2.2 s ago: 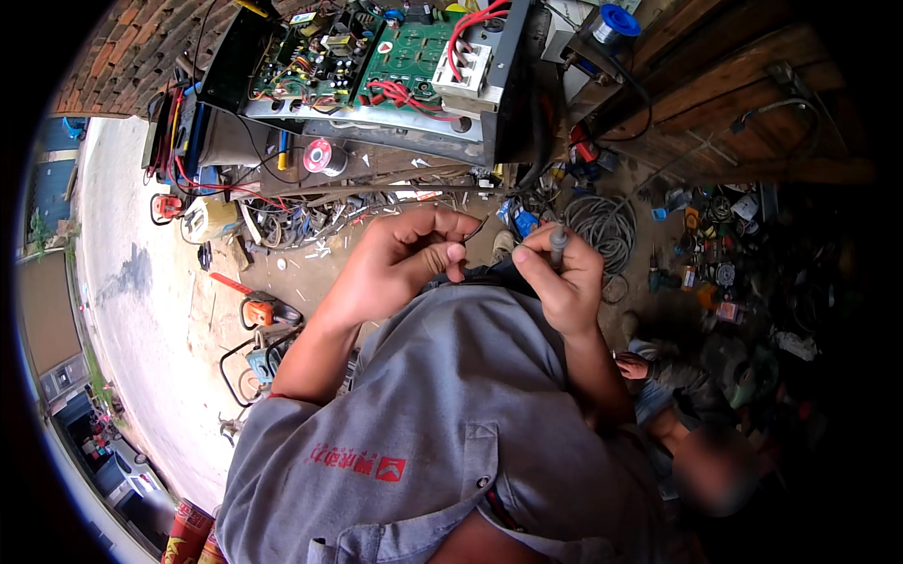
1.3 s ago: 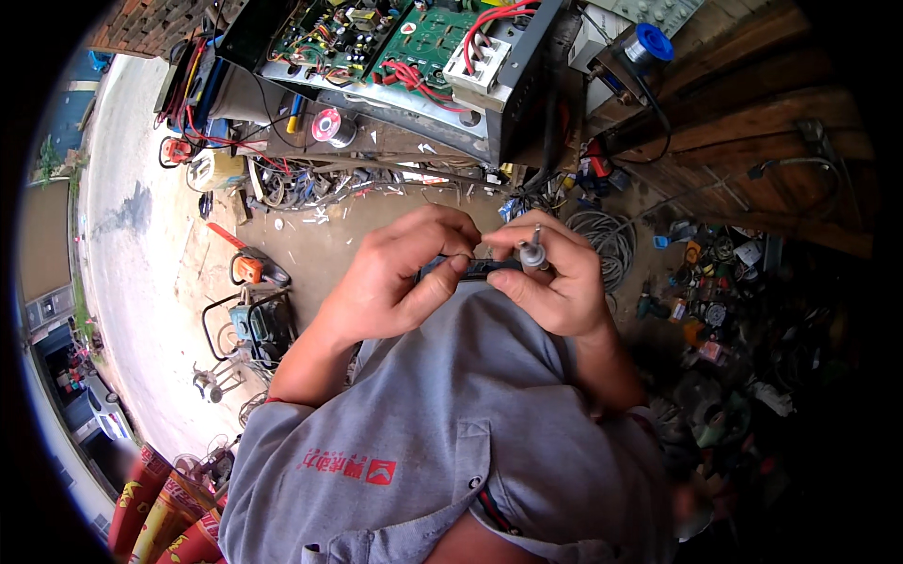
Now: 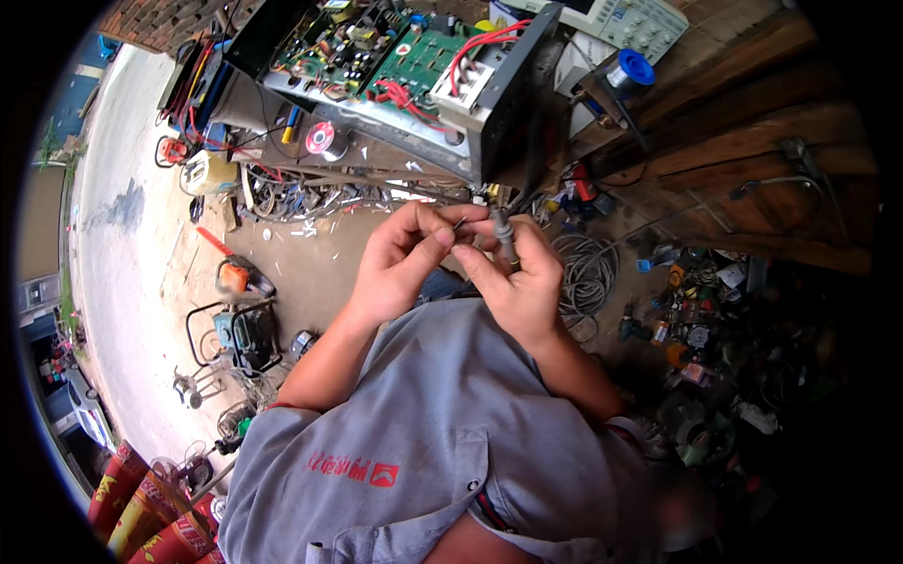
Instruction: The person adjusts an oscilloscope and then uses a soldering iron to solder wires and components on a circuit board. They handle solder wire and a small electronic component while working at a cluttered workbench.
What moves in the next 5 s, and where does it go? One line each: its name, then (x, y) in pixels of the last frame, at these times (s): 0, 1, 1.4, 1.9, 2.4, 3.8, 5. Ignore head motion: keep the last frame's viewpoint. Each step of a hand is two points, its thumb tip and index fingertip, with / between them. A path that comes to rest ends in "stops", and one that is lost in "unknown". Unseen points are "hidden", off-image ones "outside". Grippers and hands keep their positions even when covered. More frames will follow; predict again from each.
gray oscilloscope probe: (504, 233) (507, 220) (475, 225) (409, 214) (379, 232) (356, 244) (370, 253)
black-handled soldering iron: (621, 109) (621, 109) (621, 109) (621, 109) (621, 109) (488, 256) (503, 269)
left hand: (444, 231)/(445, 241) (445, 228)/(446, 226) (473, 245)/(465, 222) (407, 224)/(413, 204) (373, 238)/(388, 236) (344, 262)/(356, 255) (352, 269)/(369, 267)
right hand: (466, 246)/(486, 240) (490, 225)/(498, 221) (465, 236)/(479, 235) (508, 227)/(515, 199) (640, 122)/(625, 128) (533, 272)/(534, 238) (549, 280)/(541, 251)

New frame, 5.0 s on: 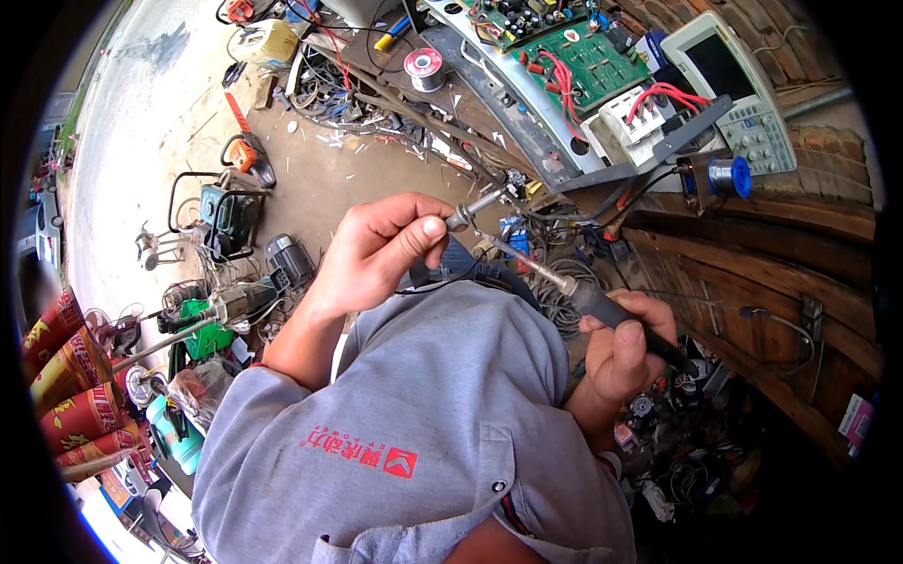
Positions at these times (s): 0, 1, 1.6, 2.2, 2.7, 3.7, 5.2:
black-handled soldering iron: (595, 302) (613, 297) (613, 276) (586, 330) (579, 338) (556, 336) (564, 321)
left hand: (440, 224)/(451, 227) (451, 228)/(464, 231) (452, 237)/(461, 229) (444, 248)/(447, 230) (448, 250)/(449, 235) (454, 244)/(447, 241) (460, 230)/(455, 235)
right hand: (632, 332)/(624, 299) (650, 316)/(639, 285) (632, 324)/(643, 277) (578, 353)/(620, 328) (569, 358)/(612, 338) (550, 353)/(584, 339) (555, 339)/(586, 324)

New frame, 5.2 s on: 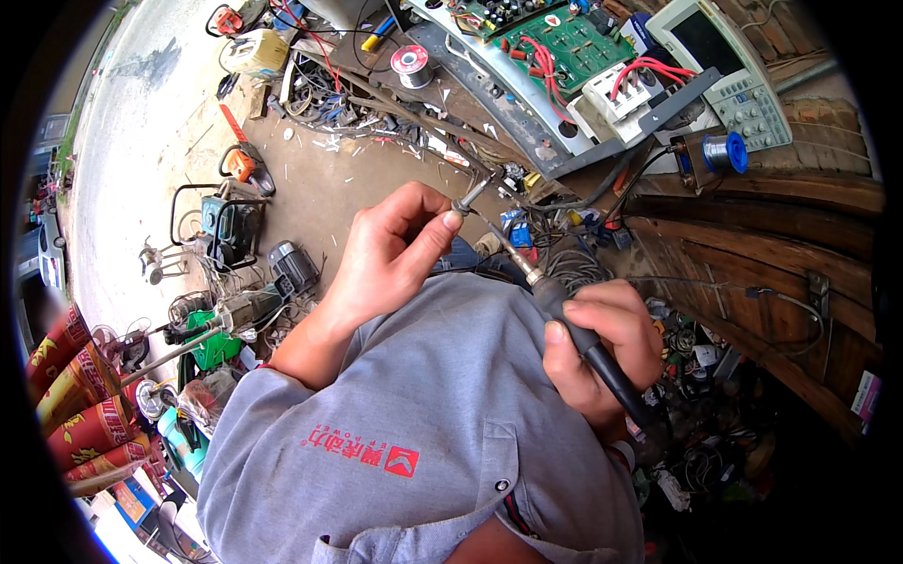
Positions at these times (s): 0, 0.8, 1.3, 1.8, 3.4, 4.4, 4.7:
gray oscilloscope probe: (463, 206) (446, 197) (430, 198) (417, 193) (431, 206) stops
black-handled soldering iron: (553, 299) (586, 287) (541, 276) (564, 261) (582, 275) stops
left hand: (450, 220)/(445, 225) (441, 210)/(434, 220) (416, 204)/(425, 218) (403, 196)/(425, 207) (428, 219)/(431, 203) stops
right hand: (551, 323)/(581, 305) (575, 310)/(604, 291) (547, 301)/(578, 276) (578, 286)/(595, 257) (605, 299)/(609, 268) stops

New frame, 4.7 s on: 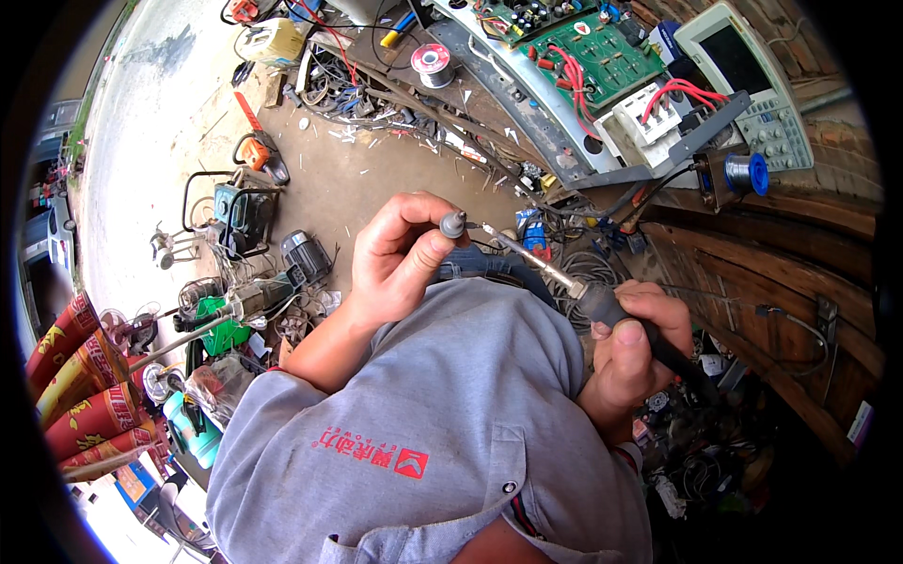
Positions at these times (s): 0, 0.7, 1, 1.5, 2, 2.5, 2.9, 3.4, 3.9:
gray oscilloscope probe: (453, 224) (397, 162) (402, 123) (426, 60) (407, 114) (478, 198) (586, 244) (625, 264) (596, 216)
black-handled soldering iron: (600, 303) (469, 207) (478, 195) (442, 209) (463, 230) (588, 403) (611, 385) (617, 323) (663, 365)
left hand: (450, 242)/(452, 219) (388, 166)/(408, 163) (401, 120)/(408, 123) (424, 63)/(420, 62) (410, 114)/(411, 120) (469, 204)/(469, 201) (580, 262)/(575, 256) (621, 276)/(612, 282) (604, 222)/(602, 229)
right hand: (621, 333)/(630, 299) (433, 235)/(440, 222) (450, 221)/(449, 206) (410, 226)/(407, 210) (408, 257)/(436, 238) (561, 389)/(596, 385) (595, 347)/(625, 355) (602, 293)/(627, 297) (649, 349)/(661, 345)

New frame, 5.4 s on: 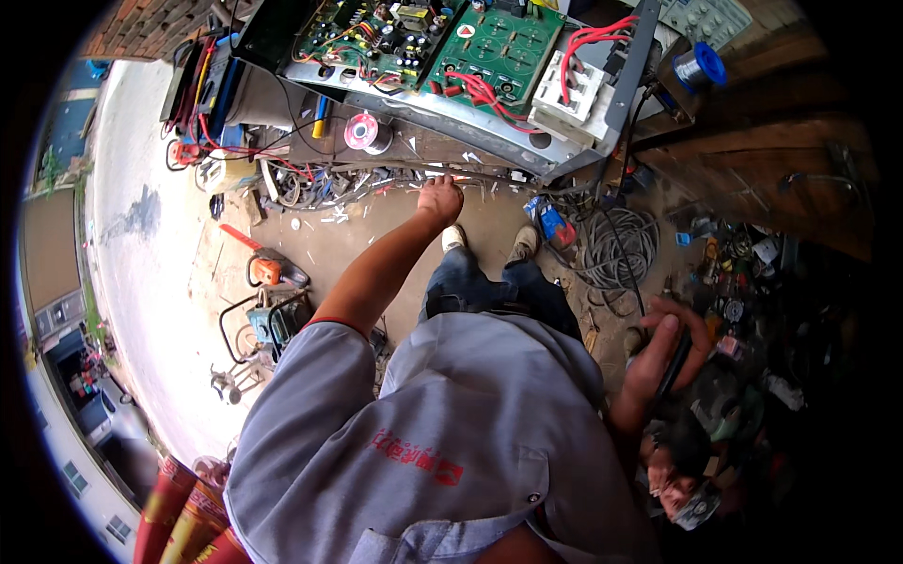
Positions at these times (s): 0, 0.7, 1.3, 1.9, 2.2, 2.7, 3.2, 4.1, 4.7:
black-handled soldering iron: (687, 324) (507, 295) (489, 286) (489, 265) (513, 261) (566, 280) (587, 285) (535, 275) (628, 362)
thin black lead wire: hidden (405, 236) (407, 295) (419, 295) (418, 285) (426, 277) (430, 280) (436, 279) (424, 265)
short piece of solder wire: hidden (435, 270) (422, 285) (428, 263) (435, 262) (462, 267) (470, 268) (459, 249) (466, 232)
left hand: (453, 201)/(449, 196) (401, 237)/(404, 243) (389, 300)/(394, 294) (401, 299)/(408, 287) (418, 298)/(420, 279) (424, 287)/(424, 271) (430, 292)/(428, 276) (435, 289)/(432, 272) (432, 272)/(427, 261)
right hand: (671, 320)/(686, 308) (464, 300)/(470, 306) (441, 300)/(438, 305) (444, 299)/(433, 305) (451, 292)/(450, 295) (479, 314)/(513, 305) (490, 298)/(530, 304) (469, 287)/(473, 307) (604, 428)/(661, 364)

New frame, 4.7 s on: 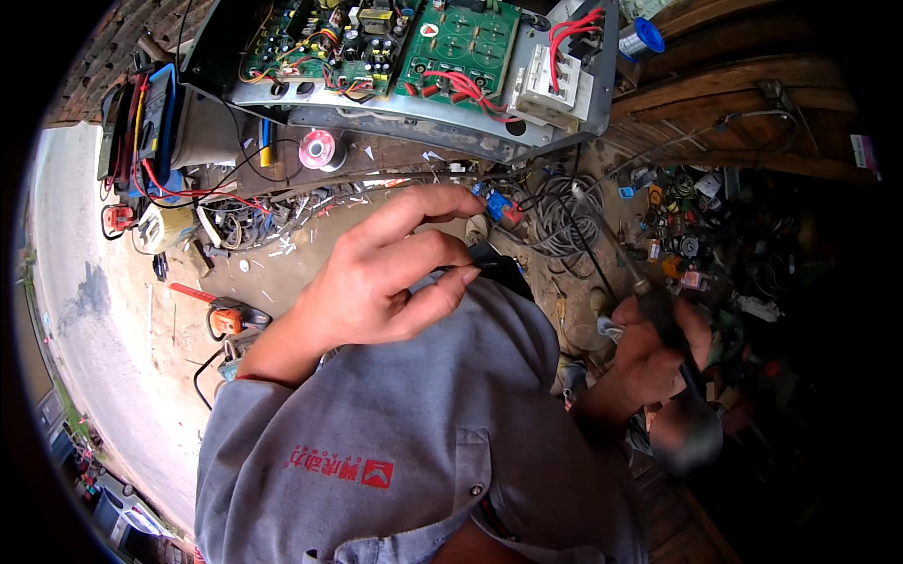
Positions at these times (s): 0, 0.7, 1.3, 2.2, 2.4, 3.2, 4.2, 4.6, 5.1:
black-handled soldering iron: (656, 305) (601, 318) (596, 312) (595, 306) stops
thin black lead wire: (454, 268) (446, 255) (443, 253) (446, 245) (446, 244) hidden (443, 244) stops
left hand: (463, 272)/(458, 262) (456, 257)/(450, 248) (453, 253)/(448, 246) (451, 247)/(446, 240) (454, 246)/(446, 237) unknown
right hand: (656, 363)/(682, 299) (609, 339)/(625, 306) (609, 330)/(619, 300) (606, 323)/(620, 293) (606, 320)/(619, 292) (610, 319)/(616, 290) (603, 319)/(614, 293) stops

